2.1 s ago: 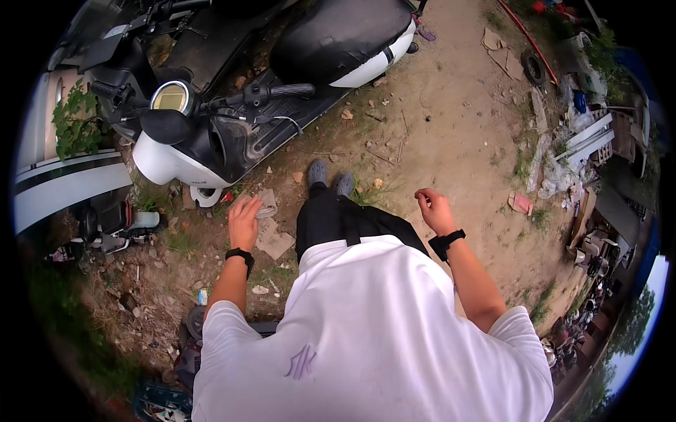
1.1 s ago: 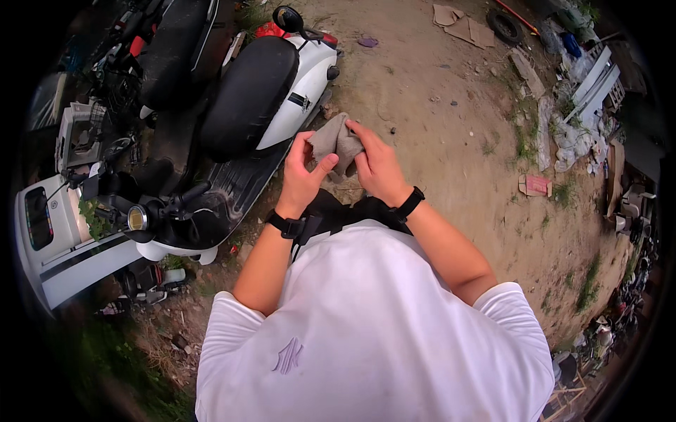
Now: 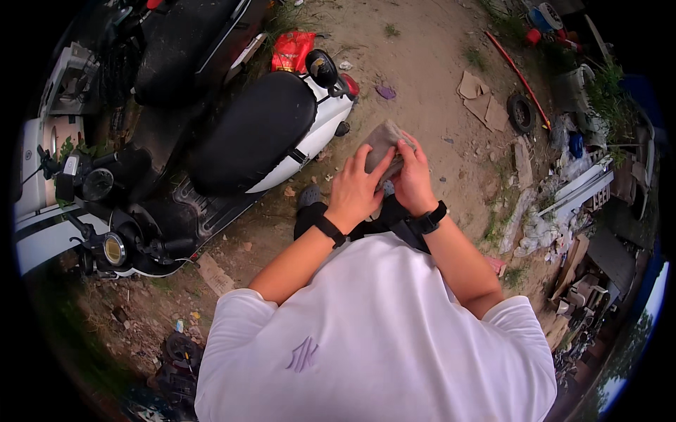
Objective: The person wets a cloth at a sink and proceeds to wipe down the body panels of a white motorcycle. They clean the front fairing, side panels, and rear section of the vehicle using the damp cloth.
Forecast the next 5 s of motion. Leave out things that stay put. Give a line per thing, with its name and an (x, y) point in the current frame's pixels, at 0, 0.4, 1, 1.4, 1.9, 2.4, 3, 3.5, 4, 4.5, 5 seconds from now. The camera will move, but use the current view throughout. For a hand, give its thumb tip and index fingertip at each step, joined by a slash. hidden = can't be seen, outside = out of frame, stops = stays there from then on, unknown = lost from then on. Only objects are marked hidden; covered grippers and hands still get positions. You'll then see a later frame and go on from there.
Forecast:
gray-brown cleaning cloth: (382, 151) (371, 165) (298, 164) (314, 137) (336, 122) (287, 161) (316, 139) (279, 174) (312, 143) (274, 175) (273, 170)
left hand: (377, 186)/(390, 153) (385, 191)/(376, 162) (303, 178)/(300, 164) (323, 139)/(321, 128) (343, 127)/(343, 117) (296, 159)/(283, 157) (325, 141)/(321, 129) (286, 168)/(276, 162) (326, 140)/(321, 129) (285, 171)/(272, 168) (281, 169)/(276, 160)
right hand: (400, 141)/(394, 133) (382, 150)/(376, 148) (305, 161)/(303, 153) (324, 126)/(326, 121) (349, 116)/(350, 109) (294, 162)/(286, 151) (328, 133)/(322, 120) (285, 165)/(278, 156) (328, 133)/(324, 119) (281, 170)/(272, 161) (298, 114)/(287, 108)

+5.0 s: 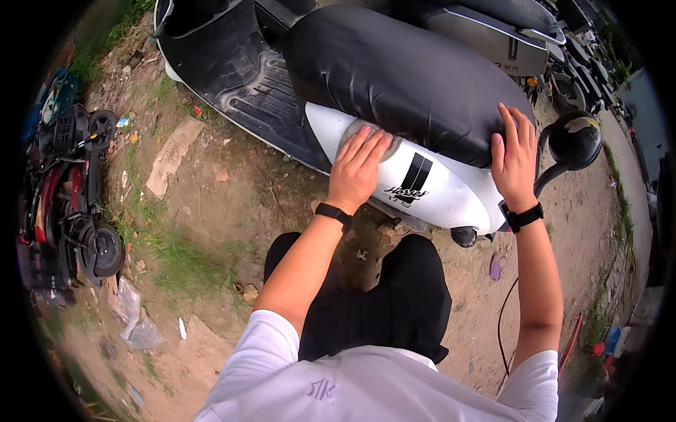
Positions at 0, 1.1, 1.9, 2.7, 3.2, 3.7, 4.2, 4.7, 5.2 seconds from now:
gray-brown cleaning cloth: (367, 141) (398, 185) (391, 227) (435, 182) (460, 258) (484, 210) (497, 192) (495, 208) (515, 204)
left hand: (373, 158)/(389, 138) (412, 210)/(431, 209) (388, 243)/(404, 246) (427, 180)/(441, 158) (488, 129)/(501, 108) (486, 129)/(490, 104) (487, 130)/(487, 103) (483, 127)/(485, 103) (481, 125)/(481, 101)
right hand: (499, 133)/(503, 108) (495, 133)/(494, 116) (489, 134)/(495, 117) (462, 182)/(498, 161) (445, 256)/(443, 251) (472, 222)/(486, 203) (475, 195)/(502, 187) (482, 219)/(498, 205) (505, 195)/(510, 188)

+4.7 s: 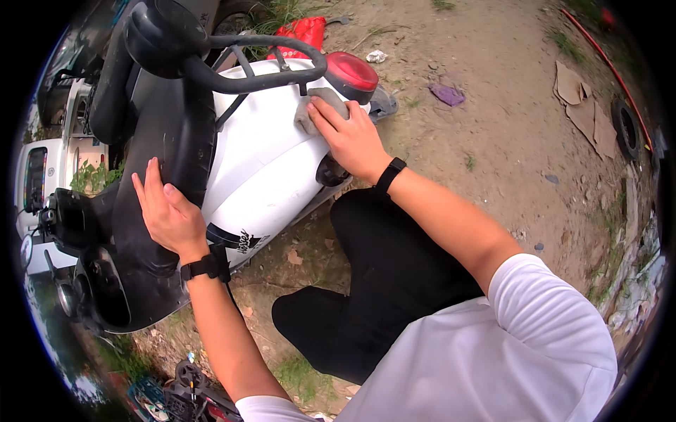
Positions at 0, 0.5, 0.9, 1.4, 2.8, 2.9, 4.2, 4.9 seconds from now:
gray-brown cleaning cloth: (321, 110) (346, 63) (352, 73) (352, 55) (337, 45) (342, 48) (386, 114) (351, 96)
right hand: (332, 132)/(316, 109) (327, 75)/(321, 65) (350, 88)/(348, 69) (337, 50)/(340, 55) (332, 46)/(334, 46) (335, 45)/(337, 47) (402, 128)/(372, 128) (364, 106)/(334, 99)

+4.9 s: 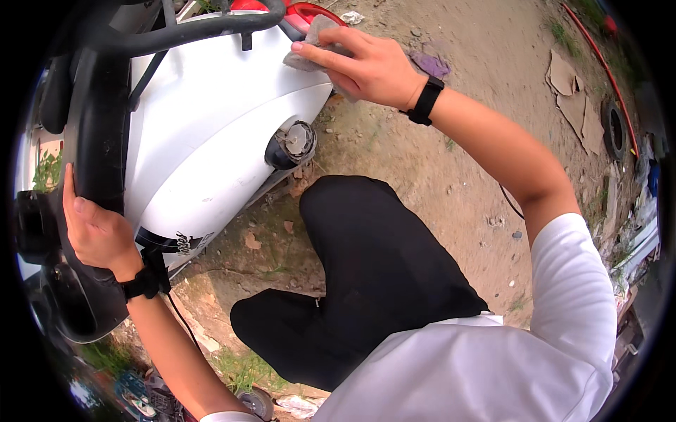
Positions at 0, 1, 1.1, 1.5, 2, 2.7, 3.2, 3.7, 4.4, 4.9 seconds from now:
gray-brown cleaning cloth: (318, 51) (345, 111) (344, 118) (347, 118) (339, 106) (343, 98) (347, 96) (343, 104) (334, 84) (276, 112)
right hand: (334, 65)/(294, 53) (335, 88)/(336, 72) (335, 99)/(333, 84) (335, 97)/(332, 82) (335, 73)/(336, 66) (346, 69)/(347, 64) (337, 76)/(341, 63) (335, 80)/(333, 70) (346, 101)/(320, 83) (297, 123)/(279, 131)

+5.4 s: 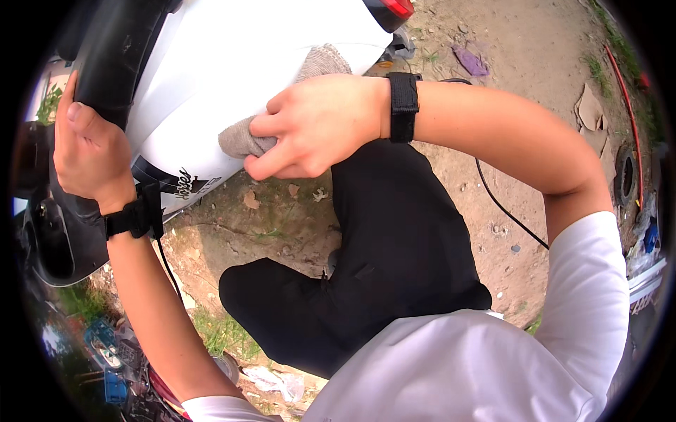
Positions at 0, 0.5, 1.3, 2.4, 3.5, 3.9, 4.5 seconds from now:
gray-brown cleaning cloth: (277, 111) (260, 74) (247, 87) (189, 116) (248, 153) (162, 131) (140, 172)
left hand: (73, 105)/(82, 73) (80, 92)/(86, 63) (89, 82)/(87, 58) (86, 85)/(87, 61) (80, 87)/(81, 71) (225, 175)/(196, 148) (182, 151)/(126, 155)
right hand: (294, 149)/(281, 150) (287, 89)/(242, 82) (272, 102)/(232, 83) (201, 130)/(172, 133) (278, 152)/(237, 171) (185, 162)/(141, 133) (180, 178)/(133, 175)

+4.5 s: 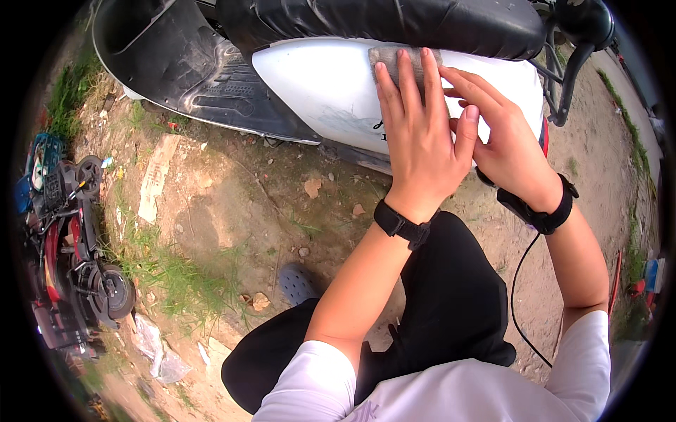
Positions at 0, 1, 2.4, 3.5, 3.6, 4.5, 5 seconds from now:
gray-brown cleaning cloth: (407, 74) (368, 70) (273, 96) (372, 116) (378, 117) (314, 80) (342, 103)
left hand: (471, 112)/(421, 56) (391, 82)/(374, 45) (263, 82)/(249, 69) (401, 134)/(404, 107) (410, 133)/(409, 105) (329, 80)/(316, 53) (373, 117)/(372, 86)
right hand: (456, 121)/(439, 75) (375, 274)/(359, 251) (453, 135)/(434, 113) (455, 134)/(437, 112) (455, 133)/(437, 112) (461, 132)/(440, 111) (461, 133)/(441, 115)

